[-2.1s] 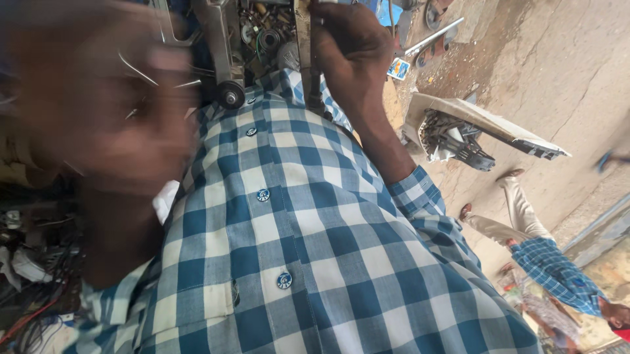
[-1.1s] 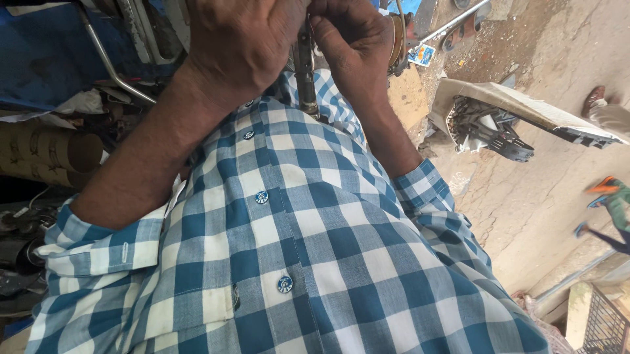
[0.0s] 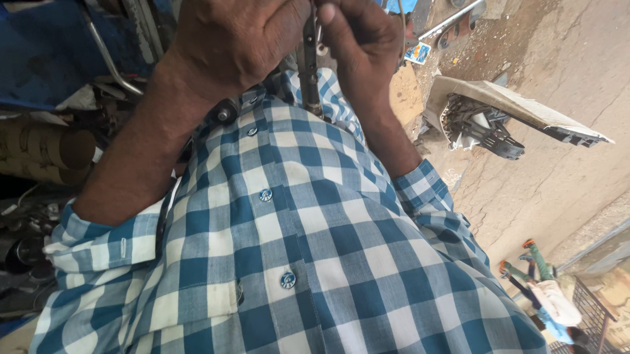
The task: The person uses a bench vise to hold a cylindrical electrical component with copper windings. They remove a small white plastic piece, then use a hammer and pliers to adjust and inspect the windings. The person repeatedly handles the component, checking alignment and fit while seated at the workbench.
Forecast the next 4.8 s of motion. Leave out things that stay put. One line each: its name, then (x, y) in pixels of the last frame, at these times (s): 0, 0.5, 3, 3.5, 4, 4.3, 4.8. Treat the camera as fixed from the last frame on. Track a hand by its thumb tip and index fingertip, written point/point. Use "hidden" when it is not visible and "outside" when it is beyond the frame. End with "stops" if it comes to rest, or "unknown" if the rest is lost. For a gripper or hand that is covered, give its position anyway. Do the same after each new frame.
left hand: outside/(276, 17) outside unknown
right hand: (324, 18)/(319, 10) (327, 25)/(327, 20) (312, 32)/(312, 27) (311, 34)/(311, 29) (312, 36)/(310, 31) (311, 35)/(310, 31) (305, 31)/(328, 3)

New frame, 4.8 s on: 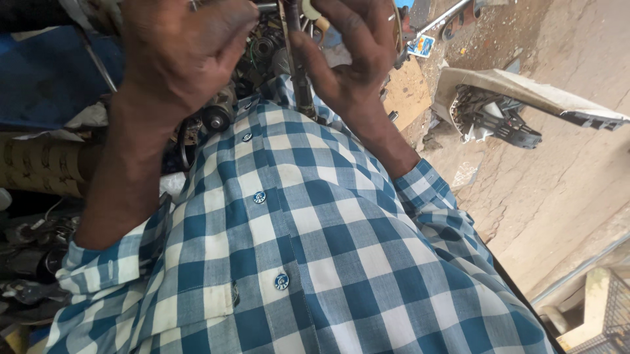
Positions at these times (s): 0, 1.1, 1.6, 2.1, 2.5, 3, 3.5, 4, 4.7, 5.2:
right hand: (296, 34)/(316, 5) (284, 24)/(287, 5) (291, 24)/(292, 25) (301, 35)/(300, 28) (327, 37)/(318, 30) (311, 45)/(303, 40) outside outside (309, 33)/(310, 35) (312, 34)/(314, 38)

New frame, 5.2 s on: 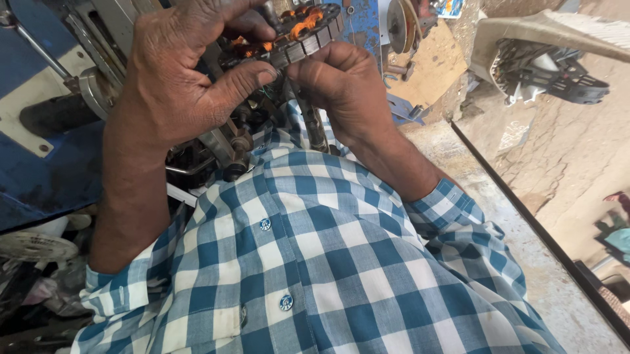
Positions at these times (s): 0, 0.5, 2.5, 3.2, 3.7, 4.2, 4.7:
round motor stator with copper windings: (287, 37) (282, 38) hidden hidden outside outside outside
left hand: (265, 80)/(253, 10) (277, 73)/outside unknown
right hand: (298, 70)/(301, 72) (293, 68)/(289, 64) (396, 133)/(400, 118) (398, 135)/(403, 116) (397, 139)/(402, 124) (391, 141)/(399, 146) (405, 149)/(404, 145)

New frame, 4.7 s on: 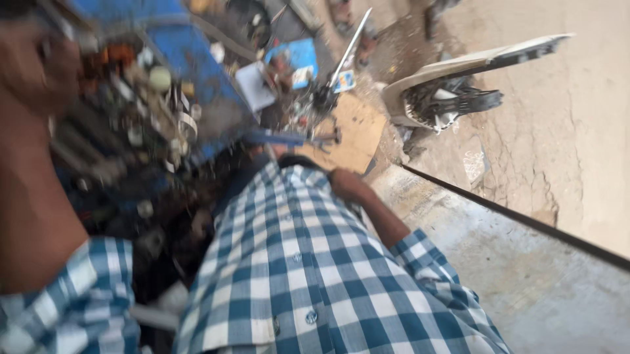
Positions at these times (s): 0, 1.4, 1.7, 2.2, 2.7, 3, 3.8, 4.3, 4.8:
round motor stator with copper windings: (106, 57) (111, 57) (121, 56) (116, 48) (110, 44) (79, 43) (108, 71) (107, 73) (85, 58)
left hand: (90, 50)/(69, 64) (94, 56)/(67, 59) (94, 46)/(71, 54) (94, 47)/(83, 50) (95, 39)/(69, 35) (45, 23)/(51, 22) unknown
right hand: (328, 181)/(329, 180) (269, 130)/(274, 116) (258, 112)/(261, 109) (257, 136)/(259, 128) (170, 109)/(170, 46) (125, 104)/(136, 8) (138, 116)/(149, 39) (141, 115)/(155, 36) (132, 117)/(153, 35)

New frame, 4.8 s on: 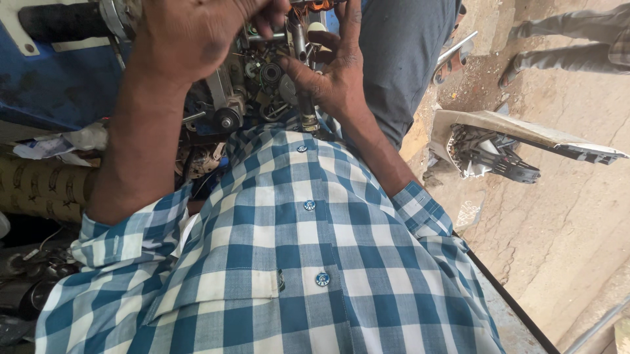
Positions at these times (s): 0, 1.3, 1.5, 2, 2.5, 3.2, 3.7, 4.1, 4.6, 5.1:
round motor stator with copper windings: (309, 4) (288, 6) (288, 6) hidden hidden (325, 3) (306, 5) (306, 5) (309, 2) (302, 4)
left hand: (259, 3)/(276, 11) (273, 50)/(257, 45) (268, 57)/(256, 54) (250, 88)/(236, 83) (273, 120)/(264, 108) (296, 30)/(298, 21) (271, 63)/(283, 57) (248, 103)/(256, 94) (288, 38)/(284, 43) (285, 40)/(283, 39)
right hand: (286, 67)/outside (300, 48)/(311, 34) (300, 38)/(305, 32) (313, 27)/(312, 26) (337, 52)/(332, 51) (327, 62)/(330, 49) (317, 47)/(319, 33) (303, 39)/(298, 51) (308, 95)/(302, 101) (347, 109)/(336, 106)

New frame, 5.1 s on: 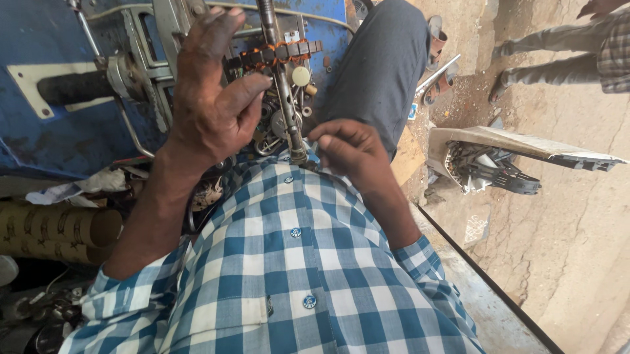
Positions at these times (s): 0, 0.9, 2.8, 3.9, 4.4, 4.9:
round motor stator with copper windings: (276, 55) (271, 57) hidden hidden hidden (272, 76)
left hand: (262, 86)/(259, 86) (255, 95)/(260, 96) (239, 91)/(237, 93) unknown
right hand: (324, 141)/(314, 139) (313, 123)/(302, 107) (298, 98)/(295, 101) (293, 102)/(291, 105) (292, 103)/(291, 106) (298, 118)/(298, 118)

